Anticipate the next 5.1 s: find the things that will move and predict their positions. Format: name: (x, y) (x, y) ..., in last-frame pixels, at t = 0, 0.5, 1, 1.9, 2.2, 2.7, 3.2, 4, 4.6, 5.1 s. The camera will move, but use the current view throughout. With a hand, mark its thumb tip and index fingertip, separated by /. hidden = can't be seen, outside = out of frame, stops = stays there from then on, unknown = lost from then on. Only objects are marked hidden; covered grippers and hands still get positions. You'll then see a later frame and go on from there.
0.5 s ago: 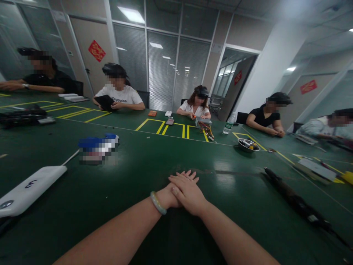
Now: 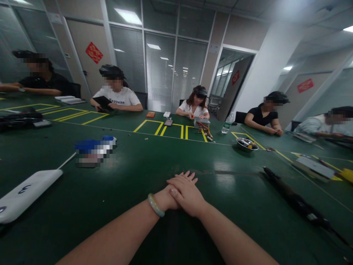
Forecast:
black electric screwdriver: (294, 199) (294, 199) (294, 200) (294, 197) (264, 189) (162, 179) (164, 178) (170, 179) stops
black power cable: (342, 239) (342, 239) (342, 239) outside (337, 252) (211, 192) (213, 185) (205, 181) (209, 185) (204, 184)
right hand: (171, 190)/(167, 182) (173, 191)/(170, 179) (261, 179)/(268, 171) (308, 200)/(309, 206) (276, 190)/(276, 198) (187, 173)/(182, 166) (216, 186)/(217, 185) (203, 181)/(199, 177) (208, 187)/(205, 184) (200, 186)/(199, 185)

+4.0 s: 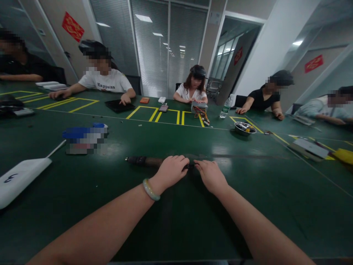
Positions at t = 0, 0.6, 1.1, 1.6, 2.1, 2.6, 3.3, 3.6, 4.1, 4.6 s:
black electric screwdriver: (158, 163) (160, 162) (161, 162) (159, 163) (158, 163) (156, 164) (210, 159) (215, 160) (256, 175) (256, 175)
left hand: (187, 170)/(187, 166) (187, 169)/(189, 167) (188, 170)/(189, 166) (188, 169)/(188, 167) (187, 169)/(189, 167) (189, 170)/(191, 165) (188, 182)/(190, 181) (189, 180)/(191, 180) (188, 172)/(189, 158) (188, 174)/(189, 158)
right hand: (197, 164)/(194, 161) (202, 170)/(199, 167) (194, 169)/(193, 169) (193, 169)/(192, 169) (192, 167)/(192, 168) (194, 167)/(192, 167) (240, 162)/(239, 164) unknown

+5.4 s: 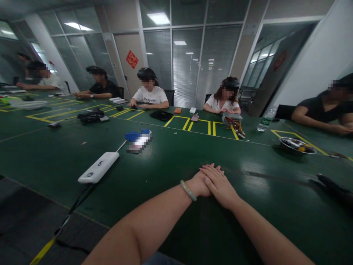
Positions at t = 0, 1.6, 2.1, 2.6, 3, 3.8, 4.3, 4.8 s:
black electric screwdriver: (339, 193) (339, 193) (339, 193) (267, 176) (200, 168) (205, 176) (223, 177) (222, 177)
black power cable: hidden hidden hidden (330, 213) (291, 200) (235, 179) (245, 185) (247, 191)
left hand: (219, 187)/(227, 176) (227, 188)/(226, 171) (227, 187)/(225, 171) (231, 186)/(229, 163) (233, 193)/(233, 164) (222, 183)/(219, 167) (228, 188)/(228, 172) (229, 187)/(230, 174)

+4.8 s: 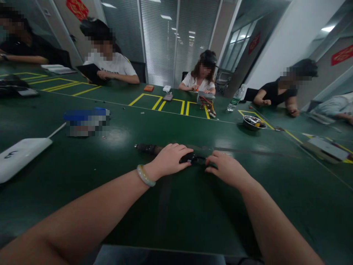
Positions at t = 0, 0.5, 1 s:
black electric screwdriver: (167, 153) (170, 153) (179, 153)
black power cable: (208, 165) (213, 168) (208, 154)
left hand: (191, 163)/(194, 151) (191, 163)/(195, 150) (191, 160)/(200, 155)
right hand: (208, 169)/(207, 165) (217, 172)/(210, 165) (211, 154)/(206, 151)

